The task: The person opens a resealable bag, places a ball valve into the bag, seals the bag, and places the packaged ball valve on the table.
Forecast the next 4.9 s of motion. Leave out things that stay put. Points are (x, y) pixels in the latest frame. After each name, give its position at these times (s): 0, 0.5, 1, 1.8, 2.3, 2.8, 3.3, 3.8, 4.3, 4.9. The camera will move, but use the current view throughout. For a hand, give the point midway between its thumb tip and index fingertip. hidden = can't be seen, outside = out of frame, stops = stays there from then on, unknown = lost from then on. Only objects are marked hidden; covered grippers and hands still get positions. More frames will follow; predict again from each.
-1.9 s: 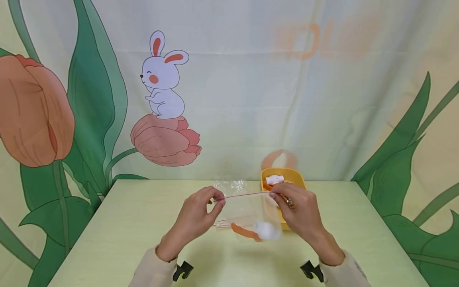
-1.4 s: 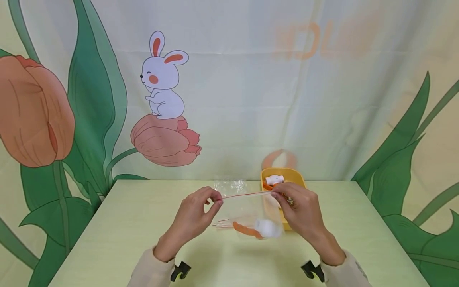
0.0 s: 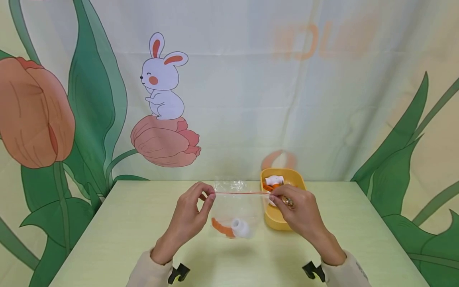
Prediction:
clear zip bag containing white ball valve with orange handle: (237, 217) (218, 224) (218, 218) (206, 211) (202, 203) (201, 193) (201, 189) (198, 194) (196, 201) (198, 211)
left hand: (212, 191) (208, 192) (202, 190) (193, 183) (190, 174) (192, 166) (192, 163) (188, 171) (187, 185) (188, 202)
right hand: (261, 193) (260, 192) (256, 199) (253, 216) (255, 217) (256, 218) (258, 219) stops

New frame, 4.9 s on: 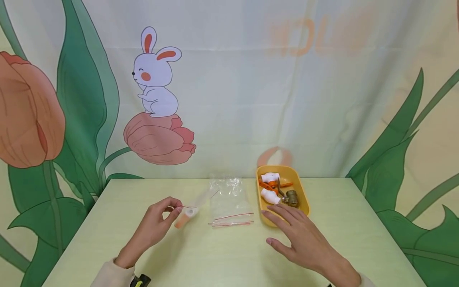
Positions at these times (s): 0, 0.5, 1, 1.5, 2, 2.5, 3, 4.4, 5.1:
clear zip bag containing white ball valve with orange handle: (192, 210) (199, 219) (201, 233) (205, 249) stops
left hand: (183, 201) (190, 219) (192, 237) (197, 231) (207, 217) (220, 203) (227, 195) (229, 208) (226, 199)

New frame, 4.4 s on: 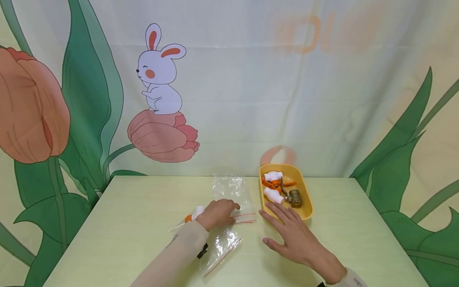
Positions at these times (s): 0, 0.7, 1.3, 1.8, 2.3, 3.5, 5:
clear zip bag with red seal strip: (234, 196) (233, 195) (232, 192) (232, 183) (234, 177) (248, 172) (241, 177)
left hand: (231, 207) (229, 197) (225, 182) (223, 176) (223, 175) (238, 185) (222, 184)
right hand: (253, 216) (254, 211) (254, 198) (254, 192) (251, 185) (244, 182) (257, 184)

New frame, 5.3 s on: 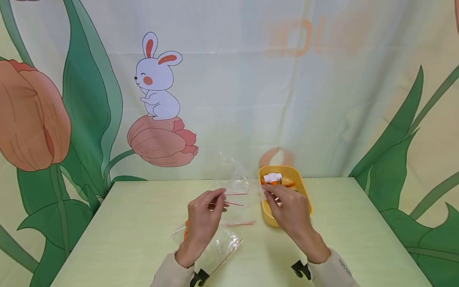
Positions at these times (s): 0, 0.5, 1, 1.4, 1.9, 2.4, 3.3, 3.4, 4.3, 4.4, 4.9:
clear zip bag with red seal strip: (233, 180) (227, 183) (221, 184) (217, 187) (215, 189) (218, 191) (223, 194) stops
left hand: (221, 187) (221, 188) (214, 188) (210, 189) (209, 191) (211, 192) (214, 193) stops
right hand: (254, 186) (251, 188) (258, 183) (268, 178) (269, 174) (267, 173) (269, 173) (271, 174) (269, 178) stops

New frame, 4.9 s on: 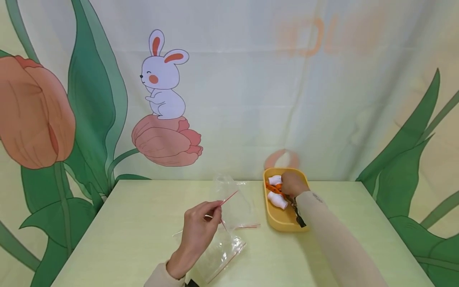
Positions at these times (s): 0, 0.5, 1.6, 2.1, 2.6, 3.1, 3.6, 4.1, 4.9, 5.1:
clear zip bag with red seal strip: (227, 199) (226, 199) (226, 199) (224, 198) (224, 197) (226, 194) (228, 189) (231, 186) (234, 187) (235, 188)
brass ball valve with lever handle: (293, 203) (293, 201) (298, 197) (300, 186) (300, 182) (302, 171) (290, 172) (270, 184) (252, 193) (253, 192)
left hand: (217, 199) (217, 199) (218, 199) (216, 197) (217, 197) (219, 193) (222, 189) (225, 186) (229, 186) (230, 187)
right hand: (272, 183) (273, 183) (283, 183) (286, 174) (290, 173) (294, 173) (287, 183) (272, 199) (255, 208) (254, 207)

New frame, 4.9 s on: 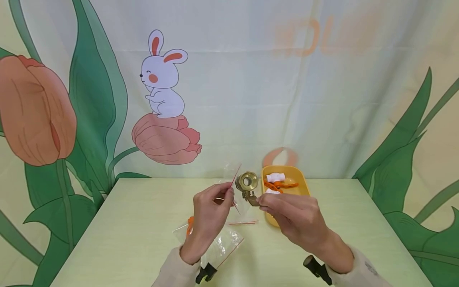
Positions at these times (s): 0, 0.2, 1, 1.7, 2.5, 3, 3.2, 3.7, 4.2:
clear zip bag with red seal strip: (232, 183) (233, 184) (243, 194) (245, 200) (244, 211) (240, 219) (240, 217) (237, 214) (237, 208)
brass ball valve with lever handle: (248, 184) (248, 184) (248, 190) (246, 199) (243, 214) (239, 233) (237, 226) (234, 225) (233, 219)
left hand: (228, 182) (228, 183) (236, 188) (237, 188) (237, 189) (235, 187) (233, 187) (230, 184) (227, 183)
right hand: (252, 202) (251, 201) (244, 194) (238, 193) (238, 196) (241, 194) (242, 191) (250, 189) (245, 199)

